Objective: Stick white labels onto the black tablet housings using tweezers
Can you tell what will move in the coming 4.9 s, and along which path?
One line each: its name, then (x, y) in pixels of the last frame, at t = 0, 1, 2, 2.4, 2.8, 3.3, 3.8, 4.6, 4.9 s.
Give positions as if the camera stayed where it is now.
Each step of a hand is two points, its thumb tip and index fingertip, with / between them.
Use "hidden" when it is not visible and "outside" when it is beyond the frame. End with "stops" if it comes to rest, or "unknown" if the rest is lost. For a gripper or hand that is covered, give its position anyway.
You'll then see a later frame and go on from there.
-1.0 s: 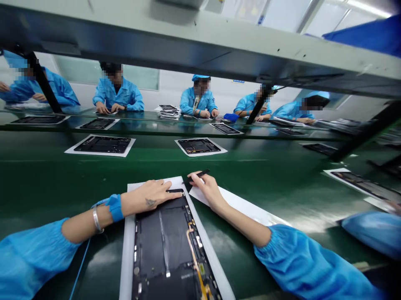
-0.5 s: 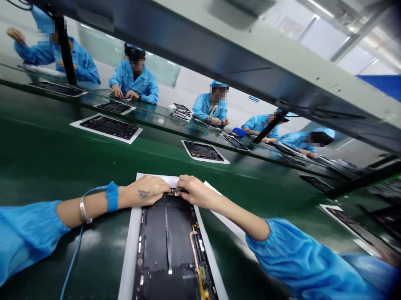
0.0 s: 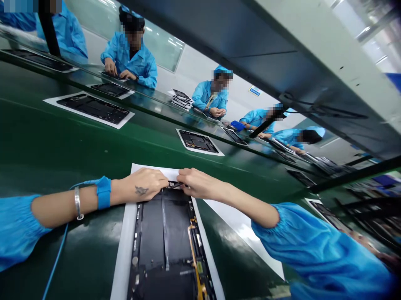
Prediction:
black tablet housing on white liner: (167, 243) (167, 243) (142, 122) (75, 100) stops
black tablet housing on white liner: (199, 142) (199, 142) (199, 142) (199, 142) (176, 132) (177, 146) (174, 173) (168, 239) (168, 239)
black tweezers: (182, 185) (188, 188) (203, 185) (204, 184) (203, 184) (218, 178) (345, 229) (303, 240) (305, 240)
right hand: (184, 186)/(182, 189) (186, 187)/(178, 189) (201, 182)/(196, 185) (201, 181)/(195, 183) (200, 182)/(195, 184) (217, 168)/(207, 164) (342, 222)/(305, 211) (303, 234)/(284, 238) (302, 235)/(286, 240)

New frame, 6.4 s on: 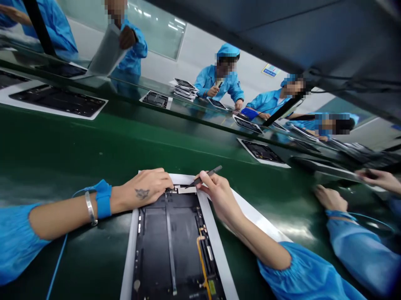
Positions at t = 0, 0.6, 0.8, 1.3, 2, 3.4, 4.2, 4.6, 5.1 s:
black tweezers: (206, 176) (205, 178) (205, 177) (205, 176) (204, 176) (198, 185) (213, 179) stops
left hand: (168, 185)/(172, 192) (168, 185)/(172, 191) (169, 185)/(172, 191) (168, 185)/(171, 191) (168, 184)/(171, 191) (166, 185)/(171, 191) (167, 187)/(173, 191) (166, 188)/(181, 191) (165, 188)/(180, 191)
right hand: (201, 171)/(199, 186) (200, 171)/(199, 186) (200, 172)/(199, 186) (200, 172)/(199, 187) (199, 171)/(200, 187) (188, 185)/(182, 187) (205, 176)/(199, 184) (208, 175)/(202, 182) (209, 174)/(203, 181)

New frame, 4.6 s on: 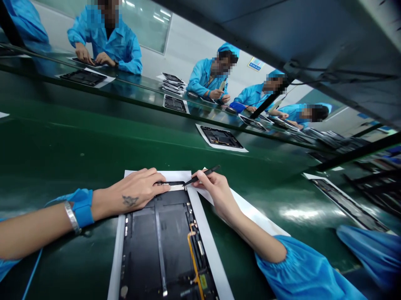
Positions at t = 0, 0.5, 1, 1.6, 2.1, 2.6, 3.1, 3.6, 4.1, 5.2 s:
black tablet housing on white liner: (163, 243) (163, 243) (163, 243) (163, 243) (163, 243) (163, 243) (163, 243) (163, 243) (165, 241) (96, 108)
black tweezers: (202, 175) (202, 174) (195, 184) (163, 189) (189, 186) (194, 189) (188, 191) (182, 196) (198, 181) (205, 169)
left hand: (154, 187)/(170, 189) (154, 187)/(170, 189) (162, 188)/(173, 186) (152, 186)/(158, 191) (154, 189)/(160, 191) (155, 188)/(162, 191) (156, 187)/(161, 192) (155, 185)/(161, 192) (155, 178)/(163, 174) (126, 112)/(137, 107)
right hand: (196, 171)/(191, 178) (197, 170)/(192, 178) (188, 180)/(182, 183) (172, 186)/(169, 191) (186, 185)/(179, 189) (192, 187)/(185, 192) (184, 188)/(174, 190) (178, 190)/(166, 191) (190, 174)/(181, 175) (201, 164)/(193, 169)

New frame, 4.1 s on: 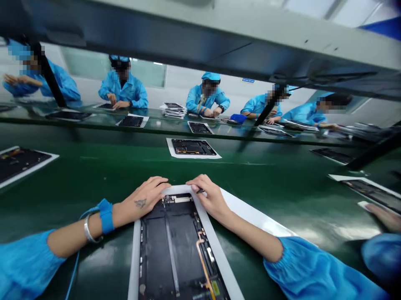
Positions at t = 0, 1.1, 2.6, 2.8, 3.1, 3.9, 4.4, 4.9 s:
black tablet housing on white liner: (174, 247) (116, 142) hidden hidden hidden hidden (75, 146) (75, 146)
black tablet housing on white liner: (193, 148) (193, 148) hidden (176, 259) stops
black tweezers: (200, 191) (206, 180) (393, 239) (369, 245) (351, 240) (345, 234) (380, 229) (198, 178)
small white label: hidden hidden (311, 239) (311, 239) (311, 239) (307, 236) (322, 222) (182, 198)
left hand: (163, 192)/(170, 188) (138, 140)/(146, 135) unknown
right hand: (193, 186)/(185, 187) (201, 176)/(195, 181) outside/(342, 218) (365, 239)/(337, 232) (344, 231)/(328, 234) (332, 226)/(326, 234) (368, 219)/(341, 217) (193, 174)/(192, 183)

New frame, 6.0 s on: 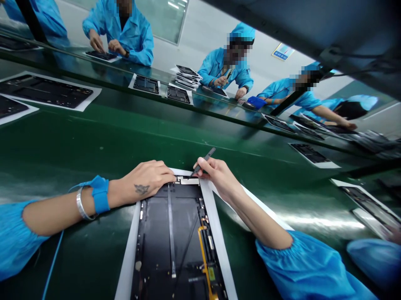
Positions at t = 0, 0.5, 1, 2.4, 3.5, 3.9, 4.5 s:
black tweezers: (202, 163) (202, 162) (203, 162) (202, 176) (218, 170) (216, 170) (214, 170)
right hand: (196, 157)/(201, 173) (196, 157)/(200, 172) (195, 158)/(197, 170) (194, 176)/(188, 179) (213, 165)/(206, 172) (211, 165)/(205, 173) (209, 166)/(203, 172)

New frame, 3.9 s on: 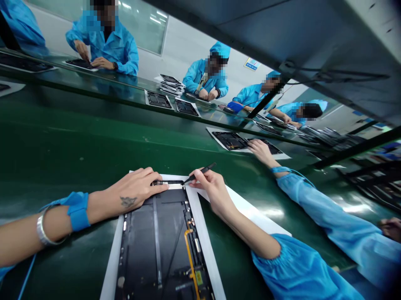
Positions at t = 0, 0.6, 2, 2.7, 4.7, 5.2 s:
black tweezers: (199, 173) (198, 174) (186, 181) (177, 190) hidden hidden
white label backing sheet: (252, 212) (252, 212) (252, 212) (252, 212) outside outside
left hand: (147, 186)/(168, 187) (148, 186)/(168, 185) (150, 191)/(161, 189) (151, 189)/(161, 191) outside outside
right hand: (193, 169)/(190, 177) (192, 170)/(188, 176) (183, 183)/(178, 187) (178, 190)/(163, 189) unknown

